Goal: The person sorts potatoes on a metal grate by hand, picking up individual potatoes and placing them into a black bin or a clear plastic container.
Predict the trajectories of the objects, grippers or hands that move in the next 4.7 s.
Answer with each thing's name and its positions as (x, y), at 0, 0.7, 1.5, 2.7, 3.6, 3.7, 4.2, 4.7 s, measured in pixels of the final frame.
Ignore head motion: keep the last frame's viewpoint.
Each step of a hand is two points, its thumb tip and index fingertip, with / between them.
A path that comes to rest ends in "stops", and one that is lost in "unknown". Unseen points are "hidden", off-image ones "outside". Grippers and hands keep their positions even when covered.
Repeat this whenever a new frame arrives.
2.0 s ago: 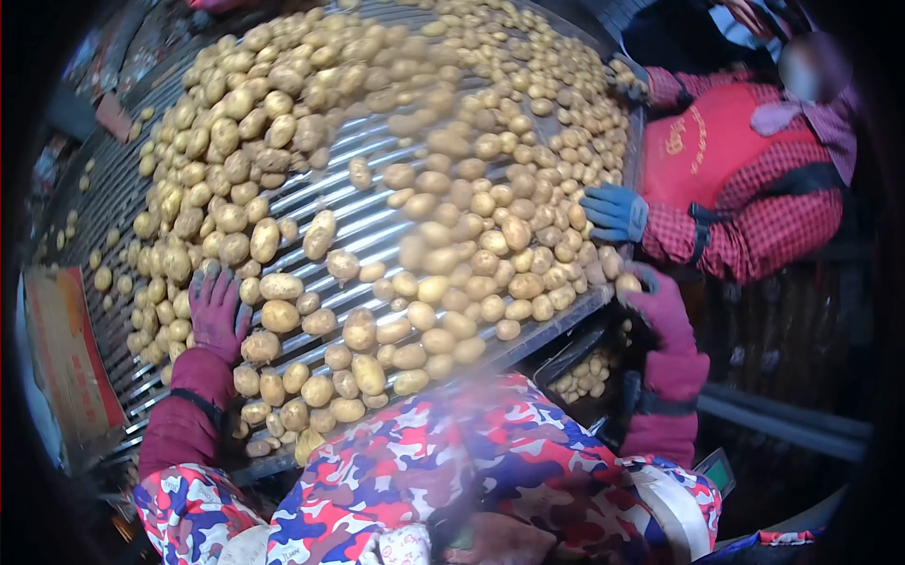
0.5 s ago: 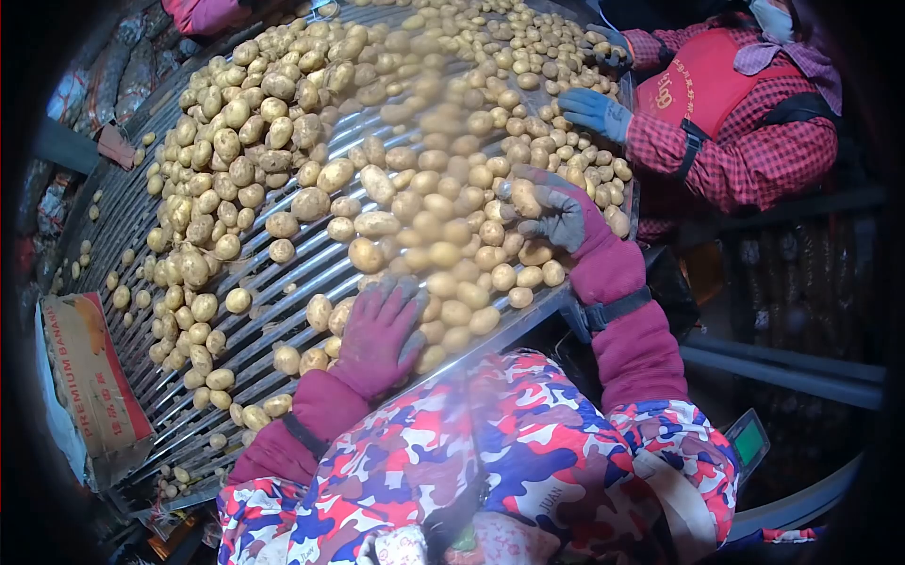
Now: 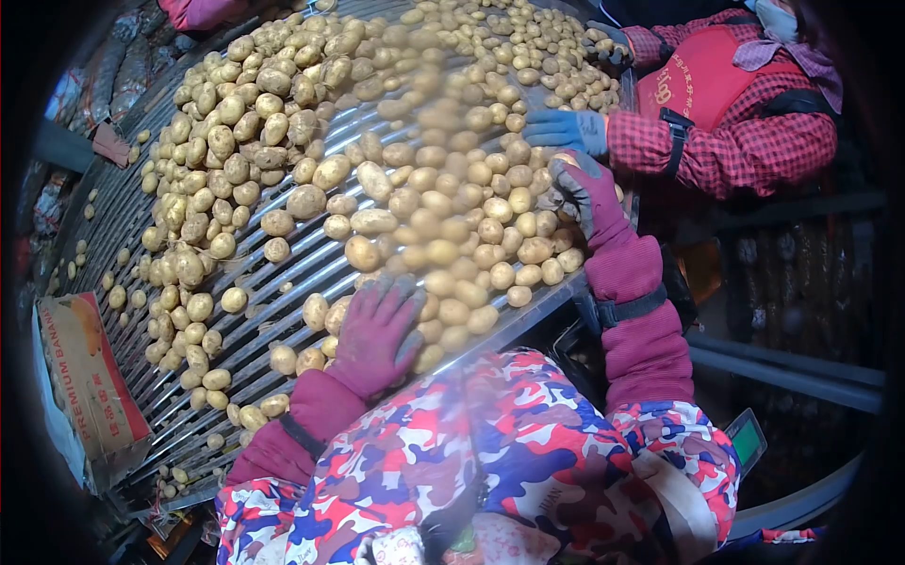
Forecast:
blemished tan potato: hidden hidden hidden hidden (504, 246) (499, 248) (473, 277) (446, 307)
left hand: (420, 340)/(419, 294) (418, 339)/(418, 294) (420, 337)/(417, 292) (412, 334)/(417, 289) (410, 332)/(413, 291) (410, 331)/(412, 290) (454, 333)/(452, 288) (463, 328)/(462, 278)
right hand: (553, 170)/(546, 154) (490, 221)/(487, 208) (395, 258)/(381, 233) (503, 260)/(519, 243) (528, 241)/(506, 221) (528, 234)/(498, 222) (455, 273)/(435, 261) (449, 278)/(436, 278)

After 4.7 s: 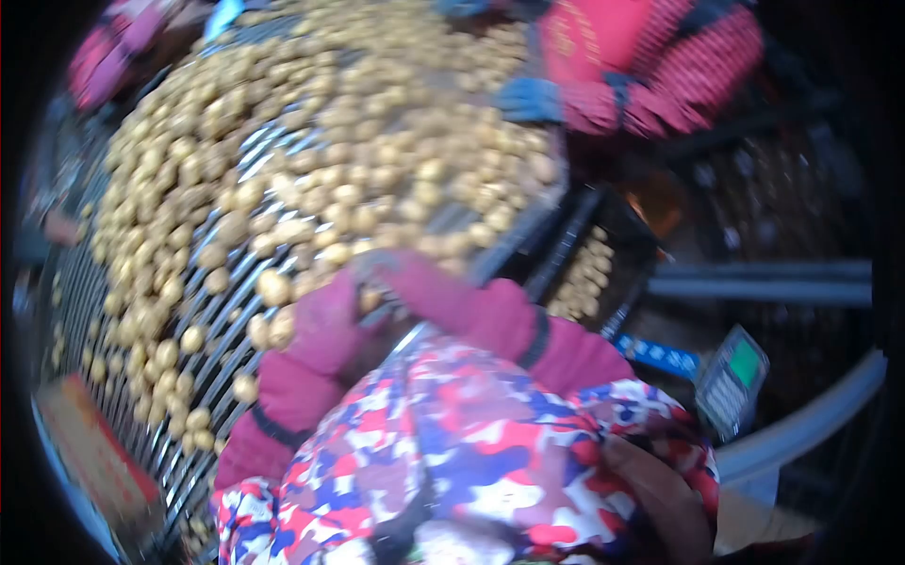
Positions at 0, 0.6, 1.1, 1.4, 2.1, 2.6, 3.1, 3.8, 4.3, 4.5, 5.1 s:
blemished tan potato: (371, 298) (380, 294) (389, 290) (380, 286) (389, 286) (387, 296) (319, 340) (242, 392) (217, 425) (195, 428) hidden
left hand: (391, 315)/(377, 265) (395, 325)/(379, 267) (418, 312)/(394, 274) (398, 314)/(382, 266) (379, 306)/(394, 268) (351, 289)/(364, 281) (362, 305)/(390, 301) (225, 396)/(238, 370) (204, 404)/(220, 404) (180, 405)/(177, 397) (243, 371)/(219, 333)
right hand: (367, 268)/(359, 272) (364, 299)/(387, 270) (415, 237)/(411, 217) (383, 313)/(367, 261) (403, 263)/(386, 256) (398, 271)/(384, 274) (377, 314)/(368, 294) (368, 288)/(355, 259) (396, 298)/(385, 264) (396, 299)/(384, 264) (402, 289)/(398, 262)

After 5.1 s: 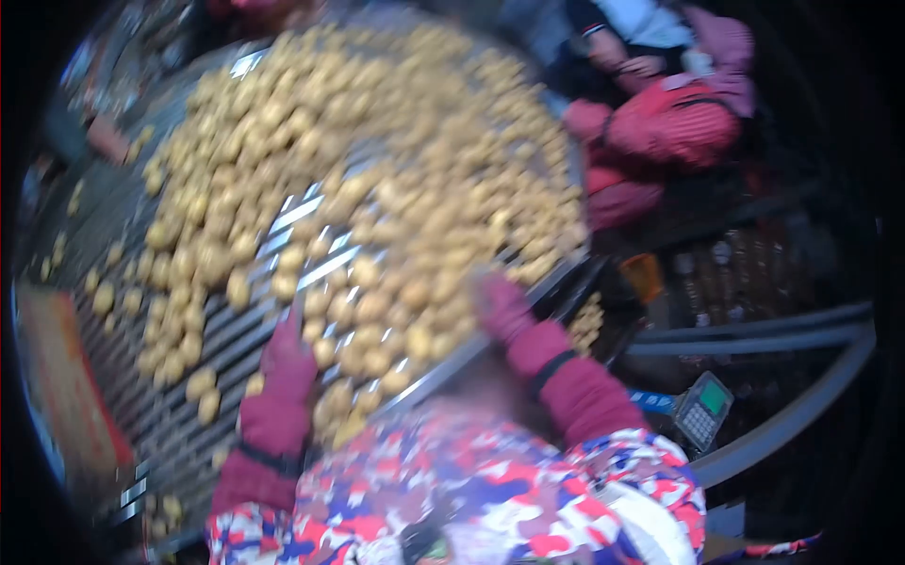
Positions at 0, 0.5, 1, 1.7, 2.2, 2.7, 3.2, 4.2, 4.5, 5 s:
left hand: (307, 342)/(295, 299) (301, 336)/(300, 312) (299, 337)/(303, 316) (302, 339)/(301, 318) (299, 336)/(302, 318) (300, 337)/(304, 321) (301, 336)/(303, 320) (301, 397)/(277, 356) (156, 350)/(137, 338) (256, 304)/(241, 262)

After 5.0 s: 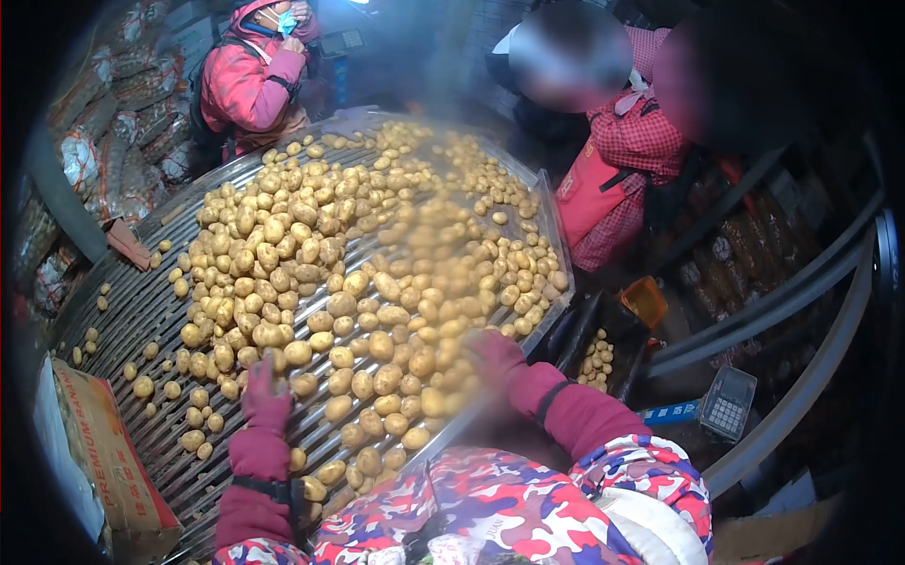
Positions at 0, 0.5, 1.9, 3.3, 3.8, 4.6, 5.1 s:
handful of potatoes: hidden hidden hidden (324, 457) (326, 448) (364, 423) (477, 387)
left hand: (286, 387)/(269, 353) (309, 395)/(303, 357) (311, 392)/(306, 355) (317, 440)/(332, 427) (320, 429)/(333, 418) (361, 423)/(356, 387) (471, 428)/(470, 367)
right hand: (469, 356)/(466, 341) (471, 357)/(468, 338) (437, 377)/(438, 357) (466, 357)/(463, 338) (460, 372)/(455, 354) (444, 368)/(454, 356) (493, 373)/(475, 372)

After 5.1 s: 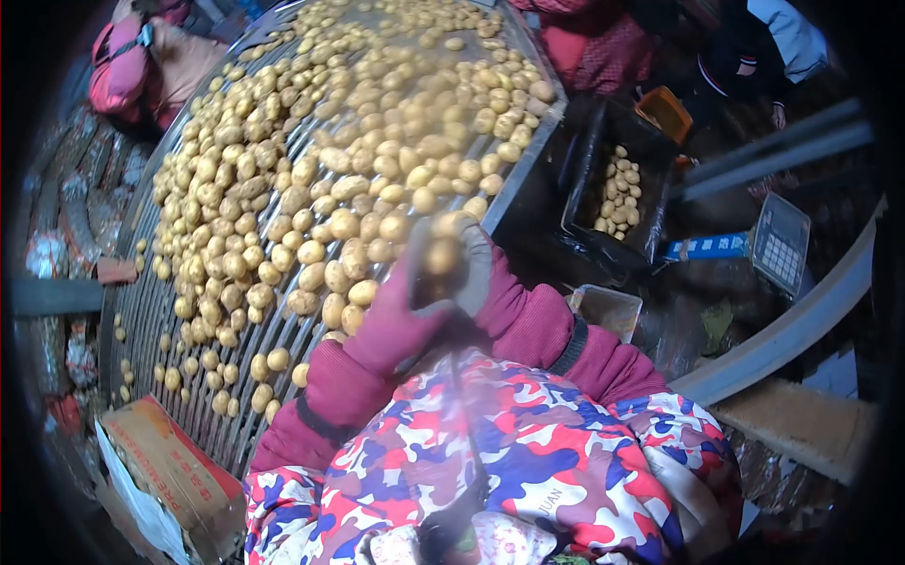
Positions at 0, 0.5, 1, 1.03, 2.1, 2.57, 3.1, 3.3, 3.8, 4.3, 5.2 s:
handful of potatoes: (443, 247) (522, 268) (584, 285) (591, 290) hidden hidden hidden hidden hidden hidden hidden
left hand: (447, 304)/(420, 224) (502, 304)/(527, 242) (532, 301)/(554, 242) (518, 299)/(538, 243) (376, 243)/(368, 205) (305, 294)/(288, 267) stops
right hand: (461, 223)/(439, 228) (513, 245)/(496, 245) (593, 262)/(566, 248) (603, 271)/(576, 257) (469, 220)/(465, 190) (415, 169)/(405, 155) (374, 168)/(370, 155) (324, 172)/(313, 161) (317, 159)/(314, 159) (299, 173)/(299, 161) (558, 109)/(507, 99)

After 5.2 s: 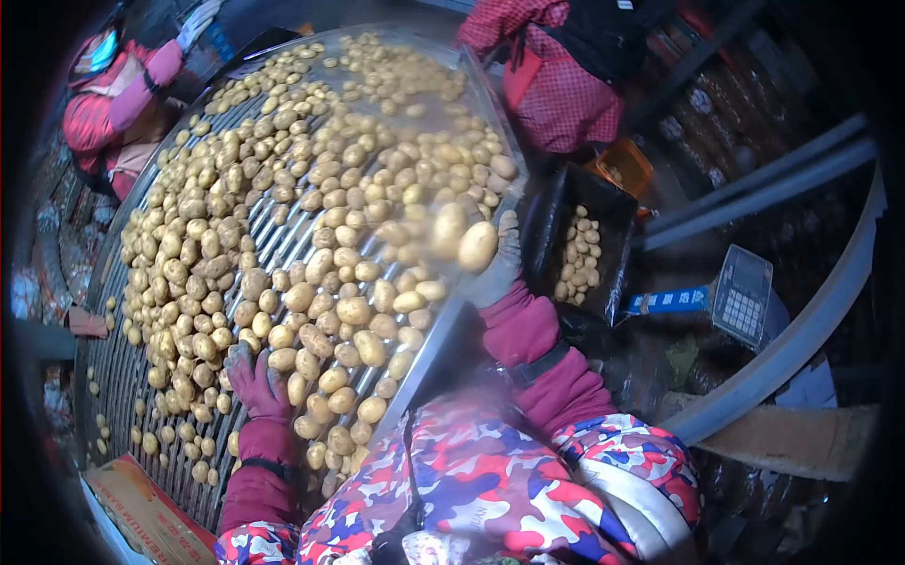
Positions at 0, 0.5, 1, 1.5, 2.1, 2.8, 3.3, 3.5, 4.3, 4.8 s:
handful of pale oval potatoes: (464, 239) (545, 263) (564, 306) hidden hidden hidden hidden hidden hidden hidden
round tan potato: hidden hidden hidden hidden hidden (263, 277) (528, 262) (633, 180) hidden hidden
brownish potato: hidden hidden hidden hidden hidden hidden hidden hidden (349, 305) (376, 307)
right hand: (515, 206)/(465, 193) (592, 248)/(550, 234) (577, 293)/(570, 289) (518, 207)/(509, 195) (312, 294)/(305, 285) (260, 258)/(254, 269) (530, 258)/(513, 259) (614, 202)/(605, 193) (358, 321)/(350, 300) (390, 298)/(366, 280)

